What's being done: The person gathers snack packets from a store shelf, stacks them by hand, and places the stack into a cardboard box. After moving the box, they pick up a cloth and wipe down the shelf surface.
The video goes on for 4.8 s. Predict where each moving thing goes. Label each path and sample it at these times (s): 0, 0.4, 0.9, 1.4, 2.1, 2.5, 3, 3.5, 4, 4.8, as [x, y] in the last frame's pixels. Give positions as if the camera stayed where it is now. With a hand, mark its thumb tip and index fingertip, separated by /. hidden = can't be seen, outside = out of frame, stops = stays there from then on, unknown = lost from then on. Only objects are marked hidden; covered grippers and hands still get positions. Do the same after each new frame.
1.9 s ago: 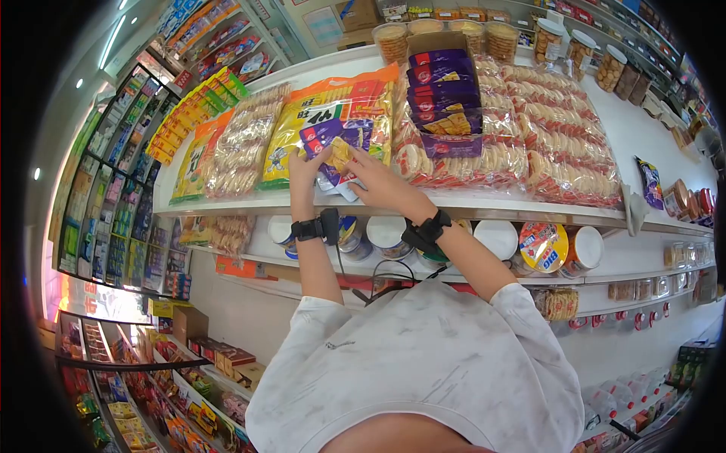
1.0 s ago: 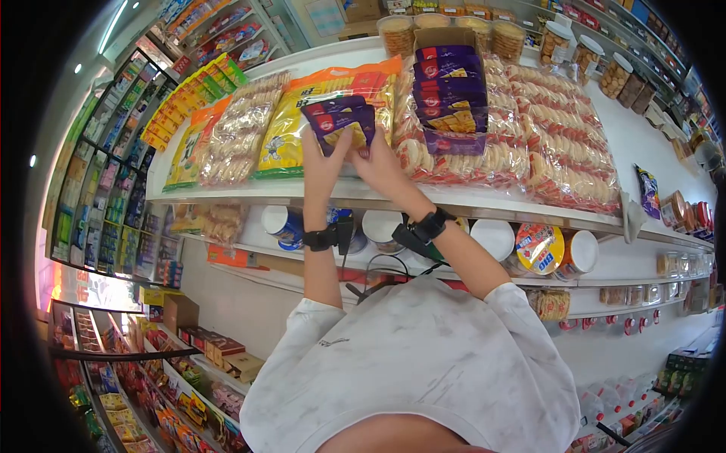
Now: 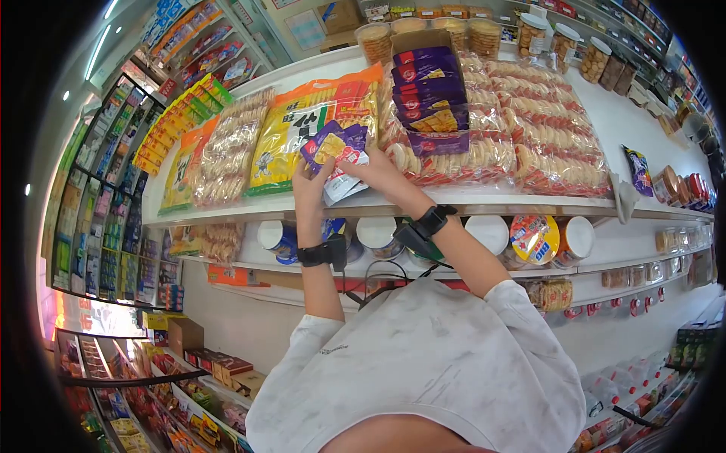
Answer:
stack of purple snack packets: [336, 154] [330, 146] [338, 156] [421, 174] [475, 100] [445, 107] [451, 84] [439, 101] [428, 96] [441, 110]
left hand: [331, 160]/[319, 151] [361, 164]/[288, 136] [356, 166]/[329, 144] [394, 187]/[369, 143] [421, 102]/[402, 75] [409, 106]/[400, 82] [411, 119]/[395, 91] [417, 131]/[401, 109] [424, 131]/[405, 108] [456, 135]/[411, 85]
right hand: [342, 165]/[349, 145] [351, 169]/[352, 131] [347, 177]/[353, 143] [415, 190]/[426, 148] [458, 121]/[473, 92] [439, 131]/[445, 102] [443, 111]/[442, 95] [429, 126]/[450, 85] [424, 126]/[457, 86] [445, 107]/[465, 75]

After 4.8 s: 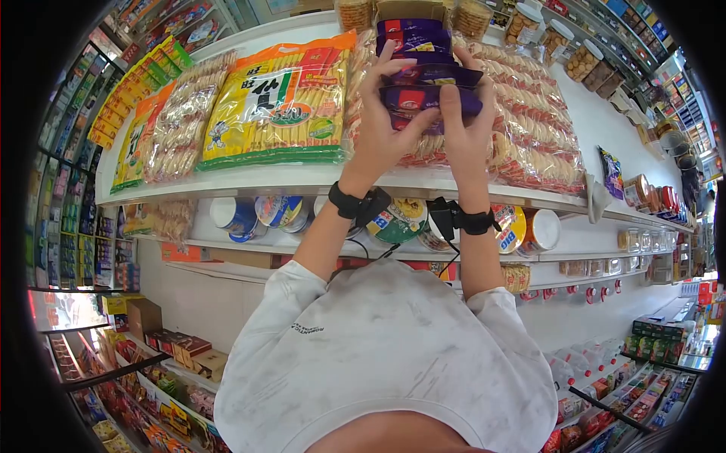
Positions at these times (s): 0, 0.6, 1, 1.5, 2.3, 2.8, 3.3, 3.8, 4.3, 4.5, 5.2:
left hand: [442, 120]/[399, 57] [421, 115]/[393, 73] [422, 112]/[393, 85] [424, 123]/[402, 81] [413, 110]/[401, 83] [412, 115]/[404, 99] [411, 99]/[402, 86] [409, 105]/[398, 87] [410, 106]/[401, 82] [409, 107]/[401, 84] [401, 109]/[359, 54]
right hand: [437, 88]/[461, 55] [487, 92]/[463, 63] [467, 96]/[453, 75] [448, 116]/[455, 87] [438, 116]/[454, 88] [432, 119]/[439, 102] [428, 108]/[442, 88] [433, 111]/[445, 89] [430, 114]/[447, 94] [432, 110]/[447, 91] [444, 112]/[473, 78]

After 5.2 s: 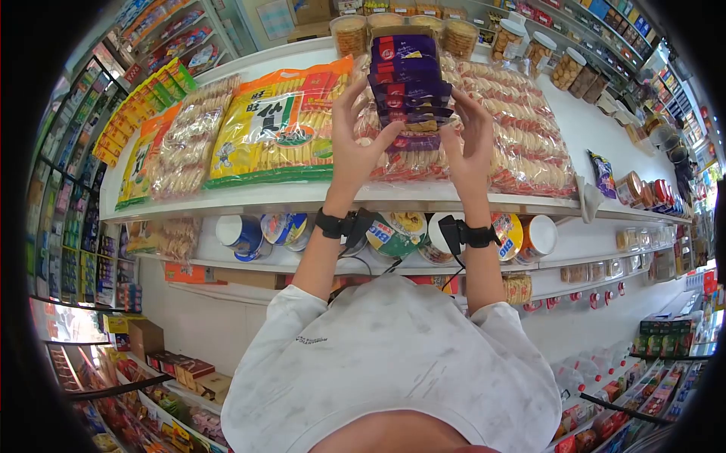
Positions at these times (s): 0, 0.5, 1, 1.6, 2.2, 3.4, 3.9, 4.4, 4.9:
left hand: [398, 125]/[359, 77] [401, 114]/[362, 67] [366, 88]/[373, 67] [369, 92]/[382, 72] [359, 76]/[377, 53] [365, 79]/[374, 66] [375, 78]/[386, 70] [375, 80]/[378, 74] [377, 87]/[375, 67]
right hand: [436, 126]/[460, 93] [449, 105]/[446, 74] [462, 87]/[445, 64] [468, 104]/[447, 83] [471, 81]/[450, 59] [443, 74]/[439, 65] [448, 76]/[442, 69] [451, 79]/[444, 62] [456, 81]/[451, 61]

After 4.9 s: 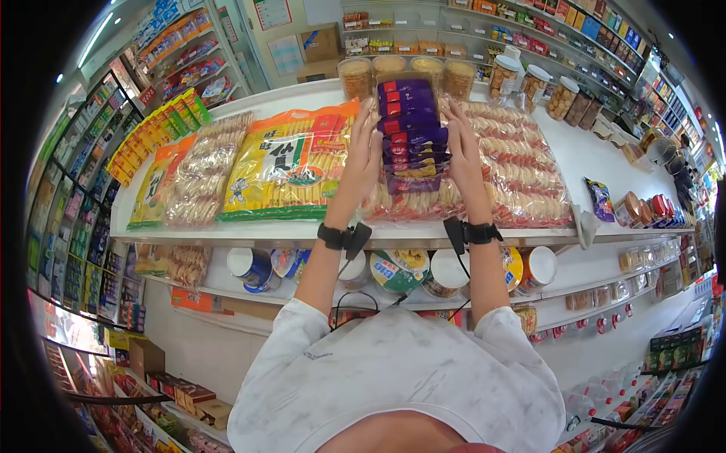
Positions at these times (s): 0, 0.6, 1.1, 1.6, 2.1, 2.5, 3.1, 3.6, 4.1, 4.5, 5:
left hand: [380, 134]/[379, 114] [413, 154]/[401, 122] [371, 128]/[379, 111] [384, 106]/[390, 95] [387, 110]/[390, 103] [387, 108]/[391, 94] [384, 117]/[394, 103] [387, 122]/[388, 105] [390, 123]/[391, 114] stops
right hand: [451, 125]/[447, 106] [435, 142]/[428, 127] [468, 126]/[453, 112] [431, 105]/[430, 91] [432, 108]/[435, 106] [433, 96]/[427, 85] [449, 103]/[432, 88] [439, 109]/[429, 105] [435, 114]/[430, 114] stops

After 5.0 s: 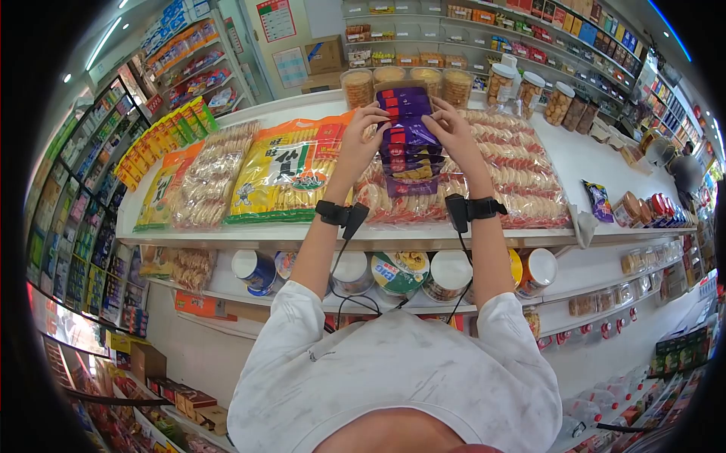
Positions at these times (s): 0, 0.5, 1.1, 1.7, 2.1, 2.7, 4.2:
left hand: [385, 128]/[388, 120] [378, 122]/[380, 115] [381, 123]/[384, 113] [384, 138]/[385, 117] [401, 154]/[381, 116] [391, 130]/[385, 118] [419, 173]/[386, 121]
right hand: [426, 118]/[425, 121] [431, 118]/[426, 110] [431, 121]/[430, 106] [438, 129]/[433, 108] [436, 131]/[426, 117] [417, 149]/[418, 125] [419, 157]/[440, 123]

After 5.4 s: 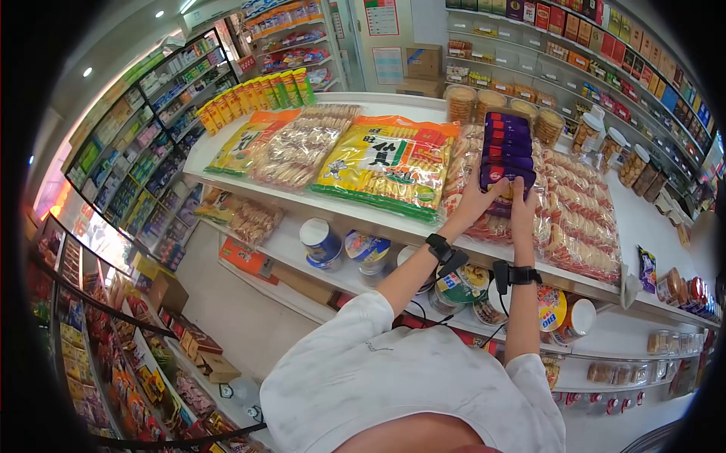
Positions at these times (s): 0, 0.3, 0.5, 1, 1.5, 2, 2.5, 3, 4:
purple cardboard snack display box: [506, 156] [506, 158] [506, 159] [509, 163] [508, 214] [463, 263] [548, 371] outside outside
left hand: [506, 182]/[487, 157] [501, 177]/[486, 158] [500, 178]/[483, 164] [497, 185]/[488, 173] [475, 271]/[475, 244] [446, 323]/[456, 293] [457, 410]/[499, 383] outside outside
right hand: [516, 177]/[521, 172] [513, 176]/[521, 169] [513, 177]/[523, 171] [515, 188]/[525, 176] [509, 265]/[560, 222] [434, 313]/[523, 271] outside unknown

